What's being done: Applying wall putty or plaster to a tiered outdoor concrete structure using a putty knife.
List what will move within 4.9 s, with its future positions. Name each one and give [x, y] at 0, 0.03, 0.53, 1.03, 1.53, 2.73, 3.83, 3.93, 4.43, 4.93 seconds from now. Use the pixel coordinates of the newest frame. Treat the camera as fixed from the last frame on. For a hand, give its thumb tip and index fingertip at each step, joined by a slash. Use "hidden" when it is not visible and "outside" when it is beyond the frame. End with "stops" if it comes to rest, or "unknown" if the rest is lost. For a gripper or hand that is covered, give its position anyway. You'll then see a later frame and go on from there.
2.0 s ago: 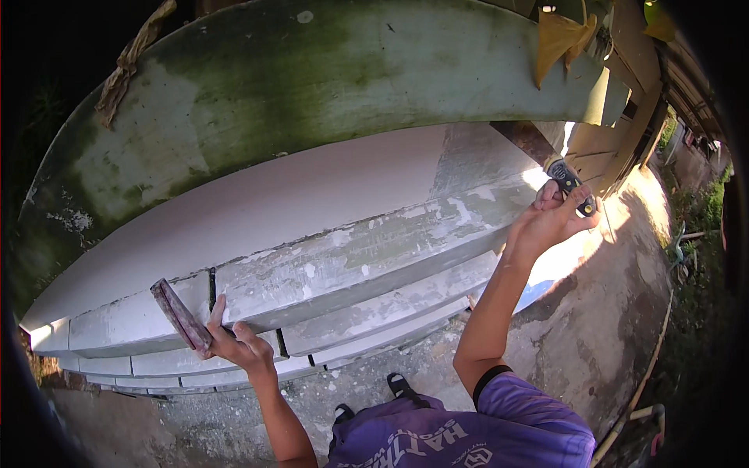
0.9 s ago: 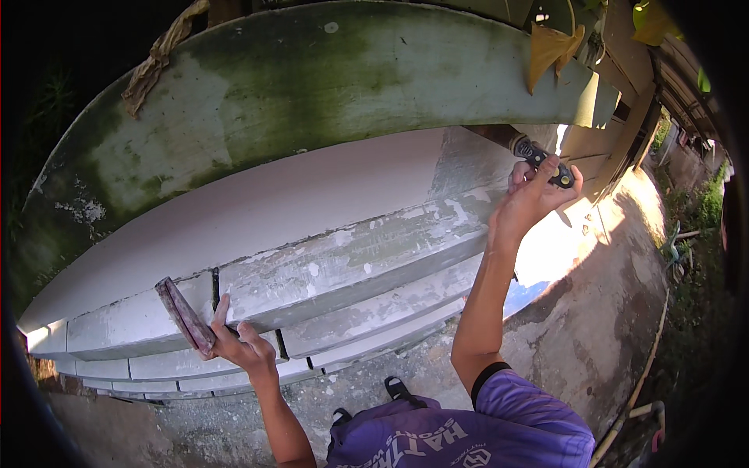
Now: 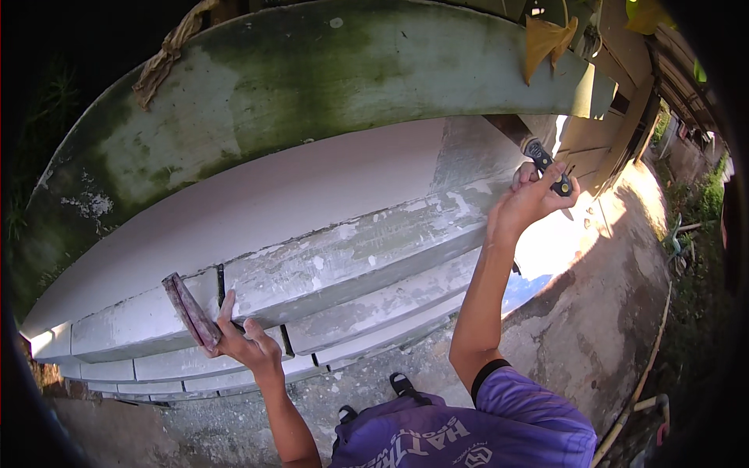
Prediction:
rusty putty knife with black and yellow handle: [529, 144] [515, 141] [514, 149] [519, 178] [508, 172] [468, 411] [484, 360] [493, 354] [530, 255] [477, 161]
wide flat plaster-stained reddish scraper: [192, 312] [193, 312] [190, 314] [192, 312] [191, 313] [209, 386] [332, 372] [345, 370] [349, 385] [320, 397]
left hand: [247, 319]/[228, 296] [246, 319]/[228, 296] [245, 319]/[228, 298] [246, 317]/[229, 297] [244, 317]/[227, 297] [274, 408]/[256, 387] [378, 389]/[365, 380] [388, 388]/[376, 380] [391, 403]/[384, 394] [361, 418]/[355, 408]
right hand: [561, 166]/[567, 175] [555, 162]/[562, 171] [551, 169]/[561, 175] [548, 192]/[568, 203] [533, 175]/[561, 183] [480, 414]/[492, 425] [490, 356]/[506, 354] [500, 348]/[518, 343] [542, 274]/[559, 279] [483, 200]/[494, 198]

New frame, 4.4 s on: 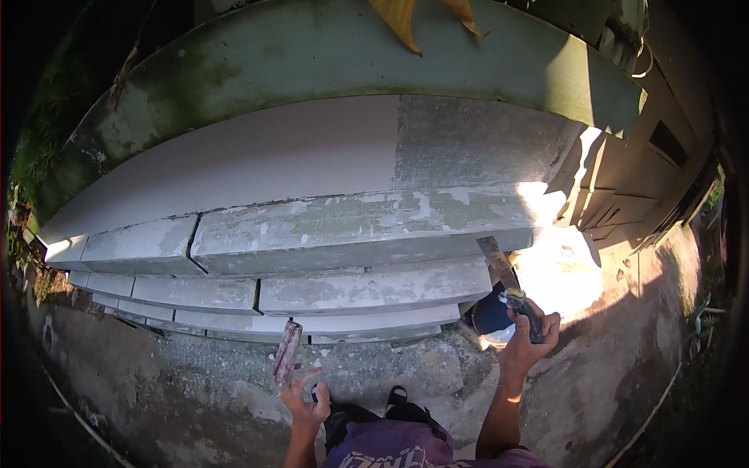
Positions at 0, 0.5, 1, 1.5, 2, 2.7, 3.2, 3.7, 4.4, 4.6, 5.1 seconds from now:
rusty putty knife with black and yellow handle: [511, 288] [446, 162] [448, 162] [451, 150] [446, 156] [449, 143] [443, 153] [447, 142] [441, 151] [438, 172] [434, 181]
wide flat plaster-stained reddish scraper: [287, 352] [262, 354] [239, 321] [191, 301] [185, 237] stops
left hand: [319, 385]/[314, 374] [290, 388]/[288, 377] [253, 356]/[254, 348] [226, 322]/[219, 310] [224, 259]/[219, 239] [219, 266]/[223, 242] stops
right hand: [518, 314]/[537, 326] [445, 206]/[458, 207] [437, 193]/[453, 172] [437, 184]/[449, 159] [437, 188]/[452, 165] [439, 176]/[456, 153] [434, 181]/[451, 159] [435, 177]/[454, 154] [428, 188]/[443, 163] [426, 204]/[440, 181] [424, 213]/[436, 192]

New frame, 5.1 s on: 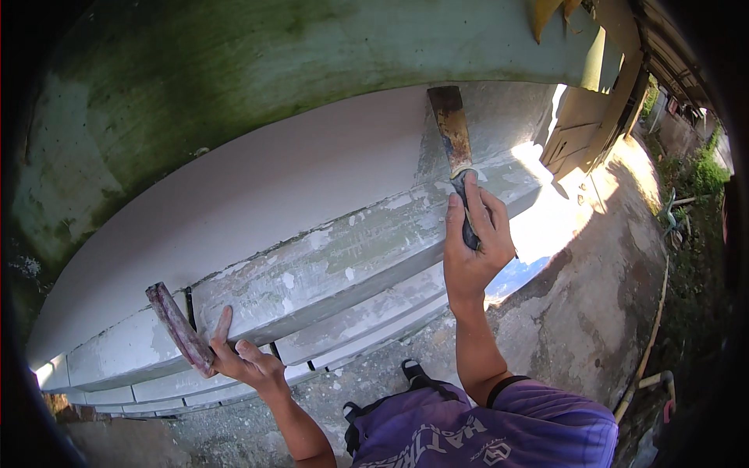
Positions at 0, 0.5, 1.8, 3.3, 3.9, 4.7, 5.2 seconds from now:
rusty putty knife with black and yellow handle: [460, 166] [460, 165] [462, 157] [458, 191] [525, 167] [403, 358] [395, 381]
right hand: [456, 202]/[470, 177] [454, 195]/[469, 168] [454, 190]/[469, 163] [457, 226]/[469, 202] [539, 185]/[543, 167] [418, 360]/[419, 344] [409, 390]/[406, 381]

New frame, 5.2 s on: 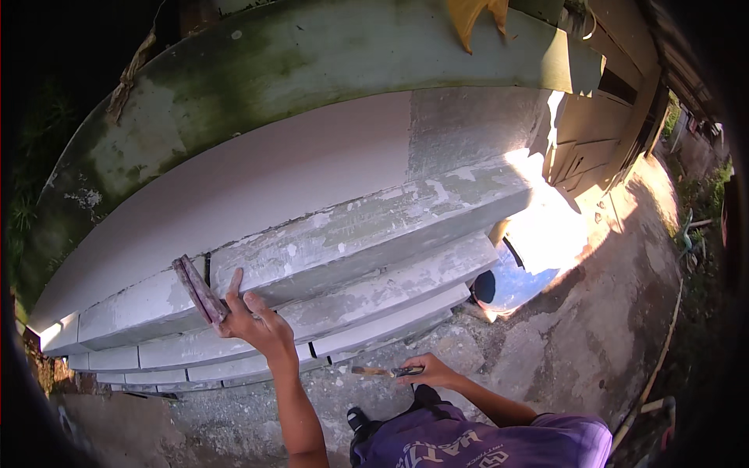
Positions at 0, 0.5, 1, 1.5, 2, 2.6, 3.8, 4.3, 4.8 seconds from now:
rusty putty knife with black and yellow handle: [389, 372] [421, 428] [433, 457] outside outside outside [476, 365] [523, 159] [486, 102]
wide flat plaster-stained reddish scraper: [200, 290] [210, 273] [282, 376] hidden hidden hidden [318, 388] [76, 325] [51, 152]
left hand: [245, 294]/[237, 276] [262, 286]/[246, 262] [315, 403]/[306, 397] outside outside outside [320, 409]/[322, 405] [140, 308]/[94, 284] [98, 133]/[82, 87]
right hand: [401, 382]/[399, 374] [418, 433]/[417, 441] outside outside outside outside [479, 381]/[484, 371] [542, 175]/[543, 161] [504, 113]/[508, 99]

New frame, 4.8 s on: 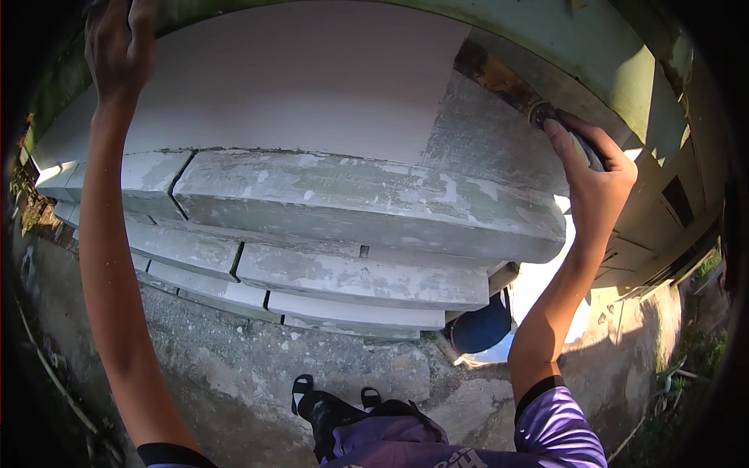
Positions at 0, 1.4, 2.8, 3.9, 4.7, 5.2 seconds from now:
rusty putty knife with black and yellow handle: [535, 109] [494, 155] [489, 160] [497, 140] [564, 126] [521, 99]
right hand: [551, 127]/[561, 116] [509, 177]/[525, 166] [501, 176]/[521, 166] [520, 157]/[539, 152] [576, 139]/[585, 141] [540, 116]/[555, 115]

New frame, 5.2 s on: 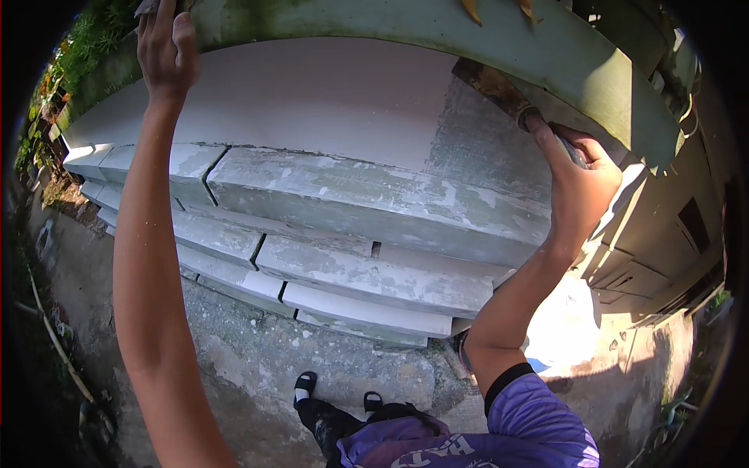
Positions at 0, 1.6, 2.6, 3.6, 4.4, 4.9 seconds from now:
rusty putty knife with black and yellow handle: [524, 112] [523, 128] [517, 153] [521, 183] [490, 179] [534, 196]
wide flat plaster-stained reddish scraper: [147, 8] hidden hidden hidden outside outside
right hand: [540, 128]/[557, 128] [538, 143]/[559, 149] [535, 166]/[554, 166] [521, 192]/[539, 190] [512, 199]/[532, 197] [528, 204]/[547, 204]

